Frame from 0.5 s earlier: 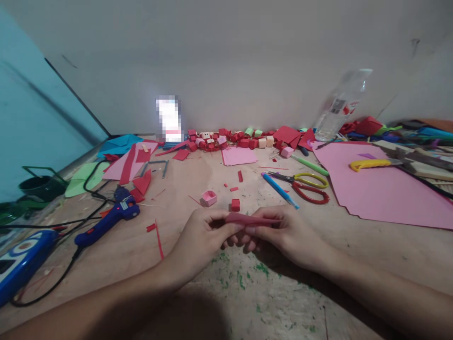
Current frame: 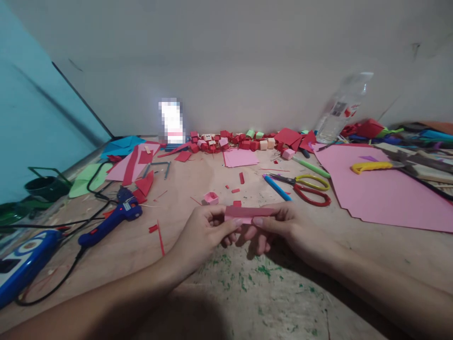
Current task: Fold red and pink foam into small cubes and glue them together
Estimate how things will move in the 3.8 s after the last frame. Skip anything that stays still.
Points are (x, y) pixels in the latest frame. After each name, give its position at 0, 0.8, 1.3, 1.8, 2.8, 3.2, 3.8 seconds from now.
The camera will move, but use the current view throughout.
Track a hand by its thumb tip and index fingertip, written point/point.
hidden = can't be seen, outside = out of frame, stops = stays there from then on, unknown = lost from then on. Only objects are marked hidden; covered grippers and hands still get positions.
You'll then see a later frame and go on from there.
small pink foam strip: (249, 214) (249, 222) (247, 222) stops
left hand: (245, 220)/(243, 226) (245, 218)/(245, 211) (240, 208)/(239, 222) (240, 214)/(242, 216) (246, 223)/(248, 219) (247, 224)/(250, 219) (245, 217)/(247, 225)
right hand: (246, 221)/(241, 232) (246, 222)/(240, 233) (247, 224)/(235, 225) (250, 211)/(237, 226) (243, 216)/(245, 237) stops

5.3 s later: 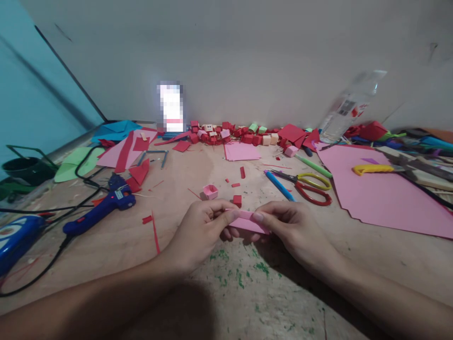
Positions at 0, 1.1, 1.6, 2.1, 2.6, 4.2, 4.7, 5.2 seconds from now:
small pink foam strip: (248, 222) (247, 221) (249, 227) (246, 221) (250, 216) (259, 229) (261, 230) (256, 214)
left hand: (240, 212)/(246, 219) (245, 213)/(250, 225) (249, 220)/(250, 234) (238, 213)/(245, 230) (242, 211)/(250, 214) (246, 226)/(252, 224) (247, 227)/(253, 225) (242, 213)/(249, 206)
right hand: (247, 216)/(248, 229) (250, 212)/(248, 228) (249, 219)/(247, 232) (248, 211)/(246, 222) (248, 215)/(242, 211) unknown

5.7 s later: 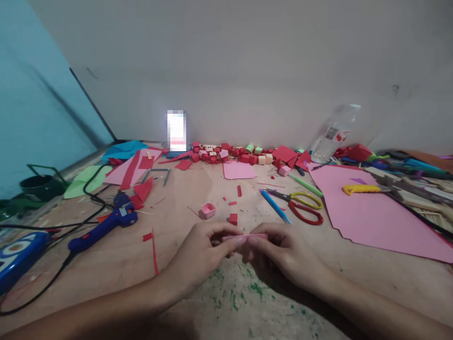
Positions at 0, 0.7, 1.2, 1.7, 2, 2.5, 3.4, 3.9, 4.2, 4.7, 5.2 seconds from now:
small pink foam strip: (246, 237) (251, 230) (251, 231) (250, 236) (252, 240) (253, 233) (254, 232) (254, 235) (253, 236) stops
left hand: (246, 239)/(250, 247) (245, 243)/(246, 227) (245, 240)/(245, 229) (242, 230)/(242, 229) (244, 238)/(247, 237) (241, 245)/(247, 235) (240, 236)/(243, 240) (241, 235)/(243, 236) (242, 236)/(244, 231) (243, 236)/(250, 245) (244, 237)/(248, 247)
right hand: (246, 237)/(248, 259) (252, 229)/(253, 242) (247, 240)/(244, 234) (244, 242)/(243, 248) (244, 247)/(241, 250) (251, 229)/(245, 240) (247, 245)/(240, 233) (246, 242)/(240, 242) (247, 243)/(242, 242) (246, 243)/(243, 247) (245, 250)/(236, 243)

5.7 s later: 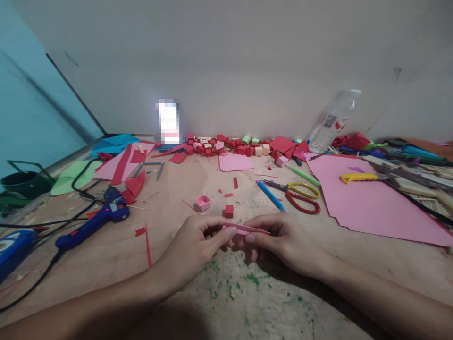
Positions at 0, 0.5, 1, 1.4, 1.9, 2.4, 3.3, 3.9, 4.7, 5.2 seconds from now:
small pink foam strip: (246, 230) (245, 227) (244, 226) (243, 225) (241, 226) (240, 228) (239, 232) (241, 230) (241, 242) (243, 249)
left hand: (239, 229)/(246, 239) (235, 227)/(232, 250) (238, 225)/(237, 248) (240, 227)/(241, 236) (239, 224)/(239, 236) (239, 226)/(240, 233) (236, 226)/(232, 246) (236, 224)/(234, 247) (240, 246)/(237, 263) (235, 250)/(232, 264)
right hand: (238, 236)/(231, 243) (240, 230)/(237, 247) (240, 229)/(241, 247) (242, 224)/(233, 232) (243, 227)/(230, 220) (242, 226)/(232, 233) (239, 229)/(239, 247) (242, 227)/(243, 243) (237, 246)/(253, 272) (239, 254)/(249, 276)

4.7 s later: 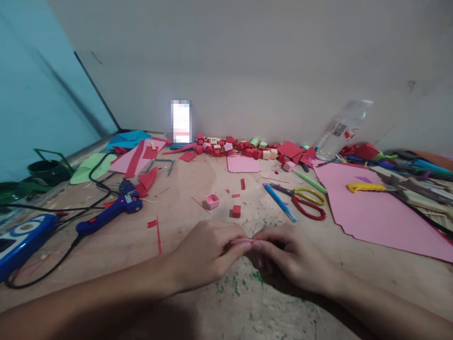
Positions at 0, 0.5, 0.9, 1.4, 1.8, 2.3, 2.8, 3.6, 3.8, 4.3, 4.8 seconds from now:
left hand: (248, 245)/(244, 260) (243, 247)/(239, 261) (247, 242)/(244, 260) (243, 230)/(233, 255) (249, 244)/(253, 228) (248, 240)/(250, 246) (247, 239)/(248, 246) (247, 242)/(251, 248) (249, 241)/(252, 247) (248, 239)/(253, 238) (247, 237)/(253, 244)
right hand: (246, 243)/(260, 270) (247, 252)/(255, 274) (248, 247)/(260, 270) (251, 234)/(259, 262) (255, 232)/(256, 246) (249, 242)/(247, 251) (250, 239)/(247, 253) (251, 238)/(256, 256) (251, 238)/(254, 257) (249, 245)/(246, 256) (250, 244)/(247, 260)

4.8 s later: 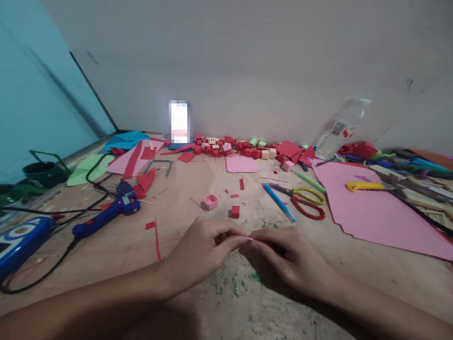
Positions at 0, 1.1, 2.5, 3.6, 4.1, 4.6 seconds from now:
left hand: (246, 238)/(252, 245) (245, 243)/(238, 262) (242, 231)/(237, 254) (247, 241)/(252, 253) (248, 242)/(253, 251) (247, 235)/(248, 247)
right hand: (249, 244)/(246, 261) (250, 245)/(255, 266) (255, 234)/(265, 255) (250, 246)/(257, 265) (251, 247)/(256, 267) (251, 242)/(267, 269)

